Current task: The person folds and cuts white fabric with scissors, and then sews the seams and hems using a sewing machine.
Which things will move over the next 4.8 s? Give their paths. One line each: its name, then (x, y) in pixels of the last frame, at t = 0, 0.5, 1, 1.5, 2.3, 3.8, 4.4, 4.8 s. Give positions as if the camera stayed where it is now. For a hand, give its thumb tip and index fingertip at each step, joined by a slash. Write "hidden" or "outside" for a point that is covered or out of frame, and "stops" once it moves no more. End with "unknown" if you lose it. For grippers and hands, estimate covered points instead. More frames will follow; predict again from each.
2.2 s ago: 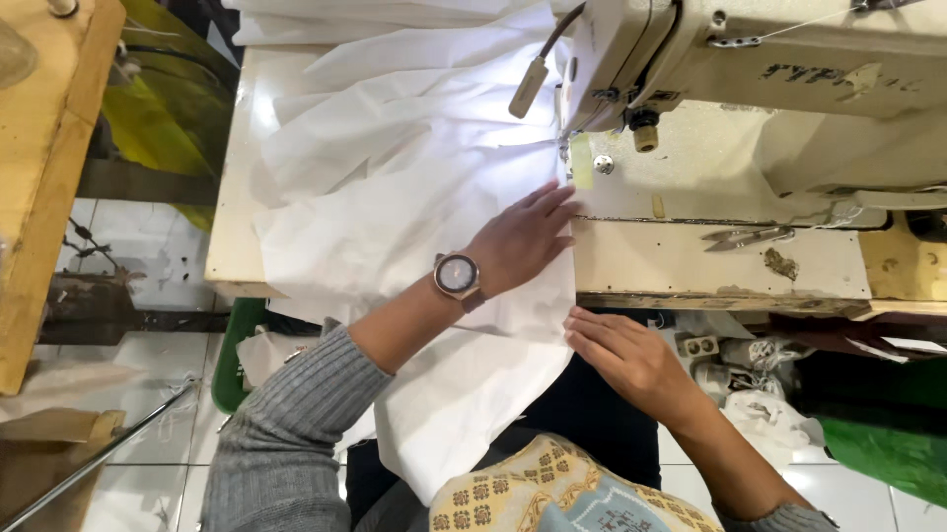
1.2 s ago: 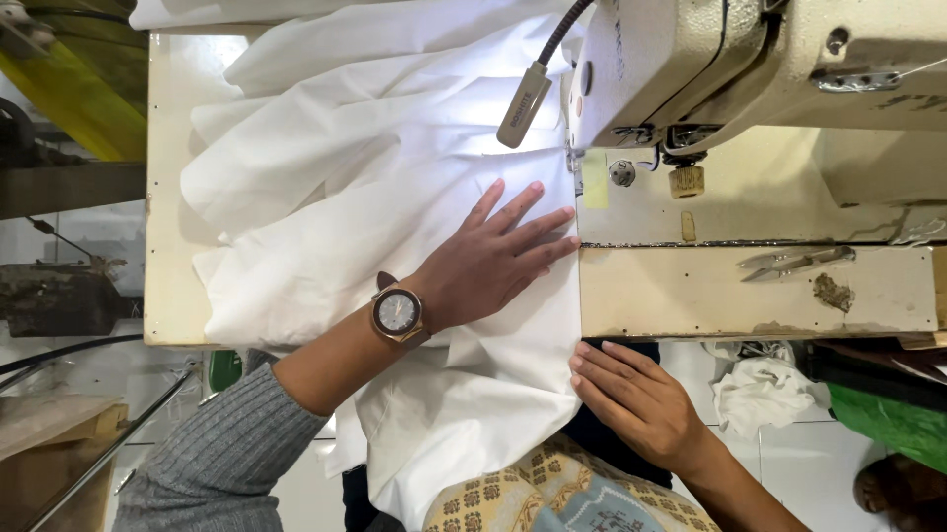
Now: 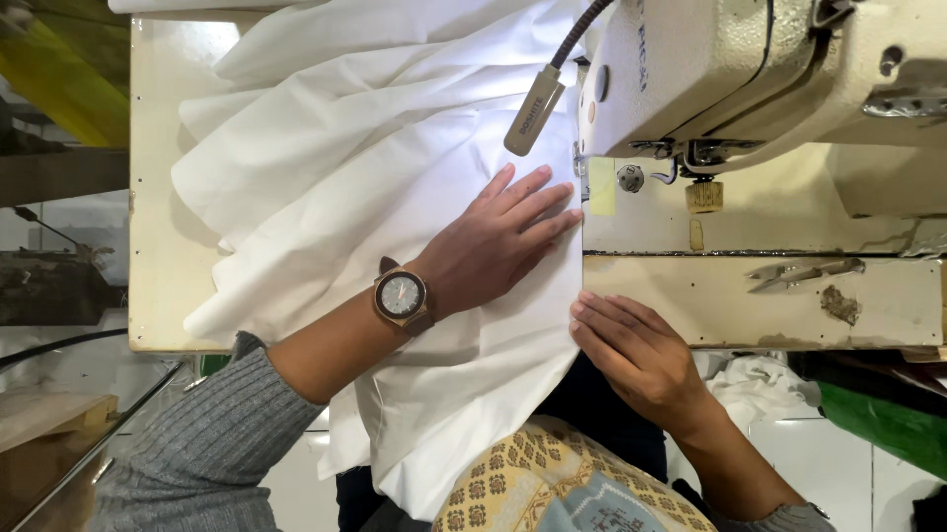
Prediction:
white fabric shirt piece: (414, 222) (408, 198) (421, 185) (421, 195) (401, 244) (402, 261) (433, 273) (422, 285)
metal thread snips: (803, 273) (803, 273) (803, 273) (803, 273) (801, 271) (763, 225) (852, 280) (852, 280)
left hand: (553, 251)/(581, 212) (555, 202)/(566, 166) (543, 155)/(559, 123) (515, 76)/outside (465, 122)/(466, 104) (443, 21)/outside (319, 269)/(310, 273) outside
right hand: (574, 339)/(562, 327) (574, 298)/(565, 281) (584, 250)/(570, 233) (586, 235)/(569, 228) (812, 312)/(785, 278) (743, 240)/(769, 212) (592, 366)/(537, 333) (536, 490)/(500, 425)

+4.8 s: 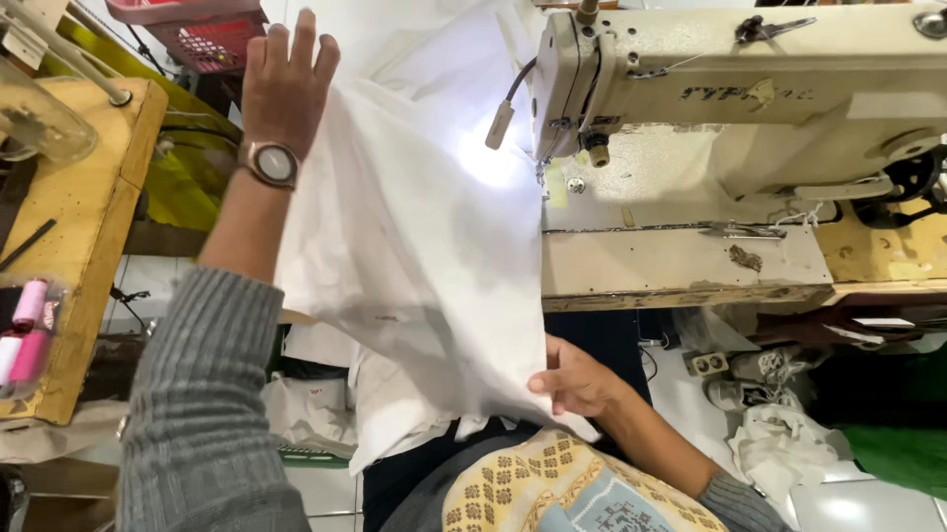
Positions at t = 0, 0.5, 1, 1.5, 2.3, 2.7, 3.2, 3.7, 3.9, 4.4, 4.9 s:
white fabric shirt piece: (436, 229) (424, 227) (395, 233) (389, 247) (382, 246) (372, 253) (391, 251) (415, 232) (413, 225) stops
left hand: (305, 57)/(324, 34) (363, 233)/(333, 197) (412, 367)/(423, 348) (406, 381)/(415, 377) (380, 383)/(394, 376) (382, 384)/(394, 378) (476, 390)/(483, 355) (524, 264)/(539, 233) (527, 274)/(542, 242) (531, 264)/(545, 233) (544, 280)/(548, 249)
right hand: (529, 389)/(499, 359) (502, 437)/(498, 432) (381, 485)/(419, 483) (534, 222)/(520, 214) (470, 270)/(461, 270) (440, 307)/(430, 311) (523, 347)/(516, 341) (547, 362)/(545, 357) (552, 362)/(546, 352) (555, 346)/(550, 342) (556, 320)/(548, 318)

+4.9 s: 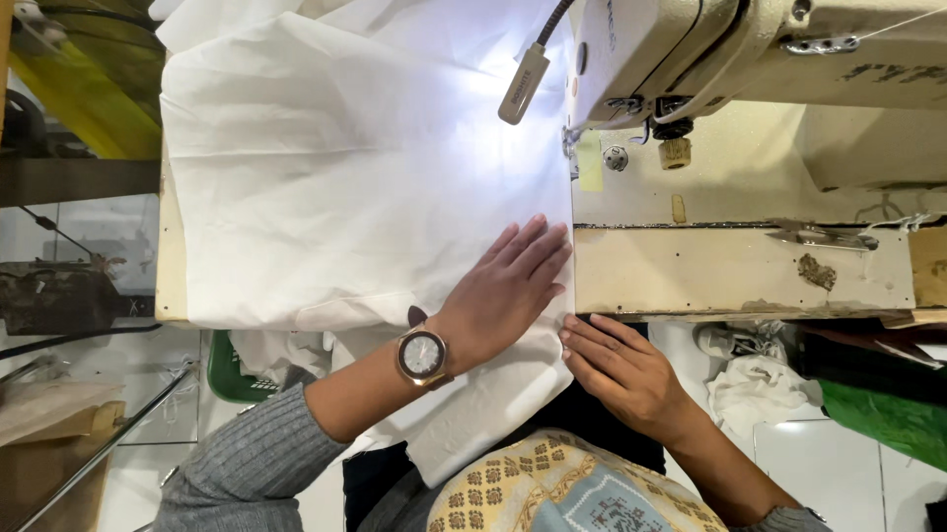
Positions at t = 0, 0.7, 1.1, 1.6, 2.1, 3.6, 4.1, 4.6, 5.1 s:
white fabric shirt piece: (385, 207) (385, 194) (387, 180) (390, 168) (387, 154) (387, 212) (370, 226) (369, 224) (396, 214)
left hand: (561, 288)/(570, 247) (555, 250)/(579, 210) (552, 216)/(576, 177) (551, 172)/(552, 137) (541, 130)/(567, 99) (459, 318)/(466, 287) (463, 344)/(484, 329) (460, 351)/(478, 334) (564, 257)/(576, 229)
right hand: (577, 363)/(566, 357) (573, 315)/(562, 307) (572, 275)/(563, 270) (576, 246)/(560, 235) (576, 210)/(561, 201) (418, 451)/(426, 441) (550, 228)/(532, 216) (531, 242)/(515, 240) (551, 302)/(548, 295)

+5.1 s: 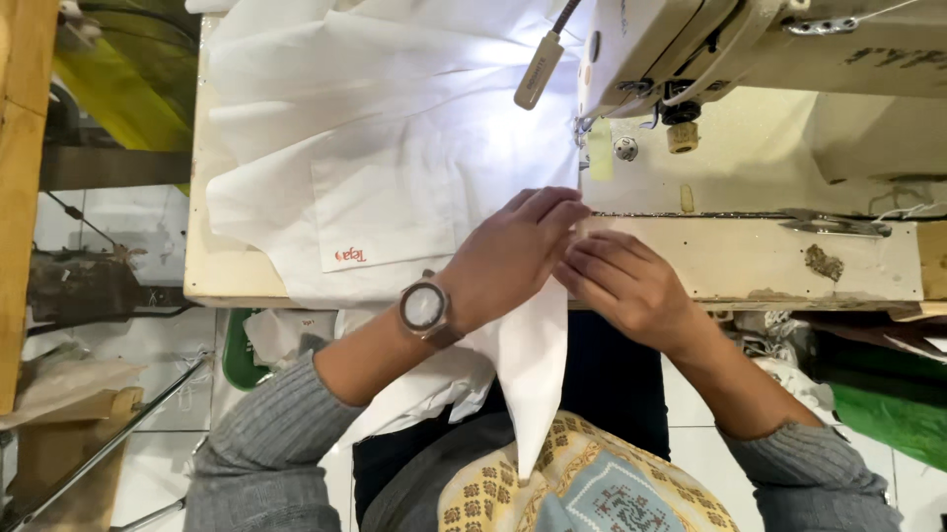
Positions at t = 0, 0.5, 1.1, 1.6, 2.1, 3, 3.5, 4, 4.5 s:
white fabric shirt piece: (414, 185) (422, 153) (413, 152) (407, 144) (401, 132) (412, 104) (440, 134) (419, 163) (422, 164)
left hand: (573, 235)/(585, 209) (561, 278)/(587, 243) (559, 266)/(587, 233) (558, 236)/(586, 203) (556, 197)/(582, 168) (553, 142)/(560, 118) (517, 319)/(531, 297) (593, 314)/(601, 291) (551, 297)/(565, 288)
right hand: (560, 278)/(557, 272) (583, 282)/(570, 272) (578, 269)/(563, 258) (581, 246)/(564, 232) (580, 218)/(565, 199) (583, 173)/(566, 163) (653, 284)/(658, 270) (600, 323)/(590, 325) (606, 261)/(604, 254)

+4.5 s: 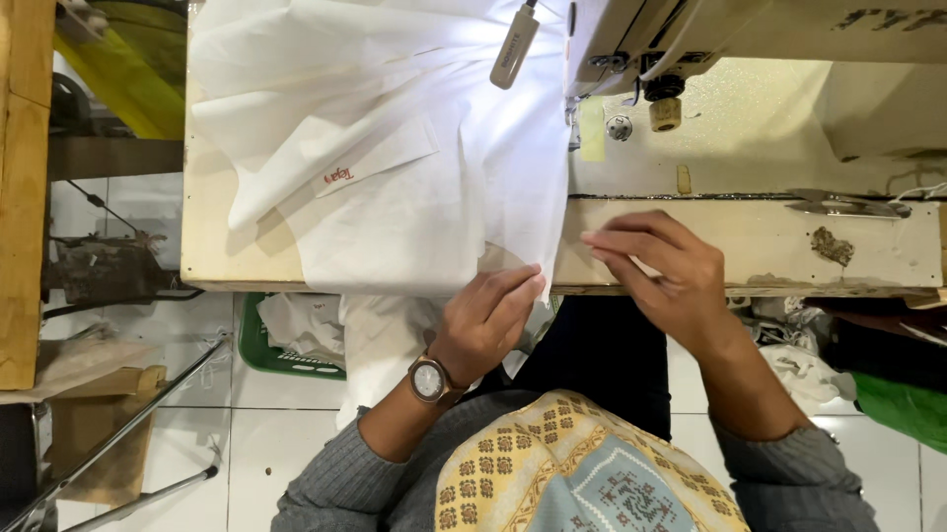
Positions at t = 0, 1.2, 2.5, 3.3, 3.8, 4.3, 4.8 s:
white fabric shirt piece: (400, 148) (384, 156) (393, 130) (395, 121) stops
left hand: (534, 284)/(546, 275) (500, 280)/(506, 276) (558, 316)/(568, 298) (531, 233)/(537, 172) (549, 216)/(568, 181) (554, 226)/(573, 195) (554, 217)/(577, 185)
right hand: (589, 246)/(586, 239) (519, 255)/(508, 254) (565, 298)/(553, 292) (569, 296)/(558, 294) (582, 306)/(575, 296) (580, 305)/(573, 293) (582, 294)/(573, 285)

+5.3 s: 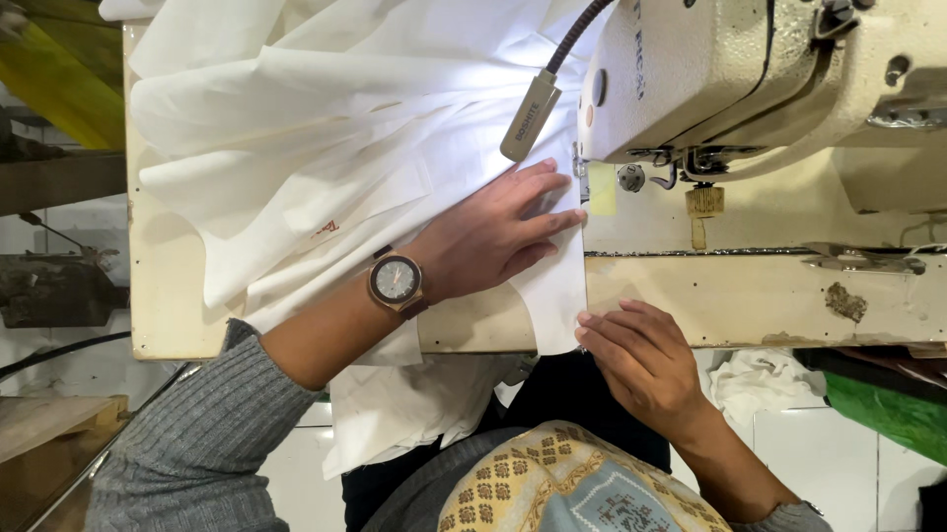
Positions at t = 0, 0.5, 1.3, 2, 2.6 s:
white fabric shirt piece: (370, 170) (369, 164) (372, 148) (375, 133) (368, 133)
left hand: (554, 248)/(583, 215) (553, 220)/(579, 189) (567, 261)/(579, 222) (550, 251)/(571, 217) (554, 235)/(568, 207)
right hand: (578, 339)/(572, 331) (575, 310)/(569, 306) (574, 310)/(559, 288) (577, 292)/(569, 280) (577, 261)/(566, 247)

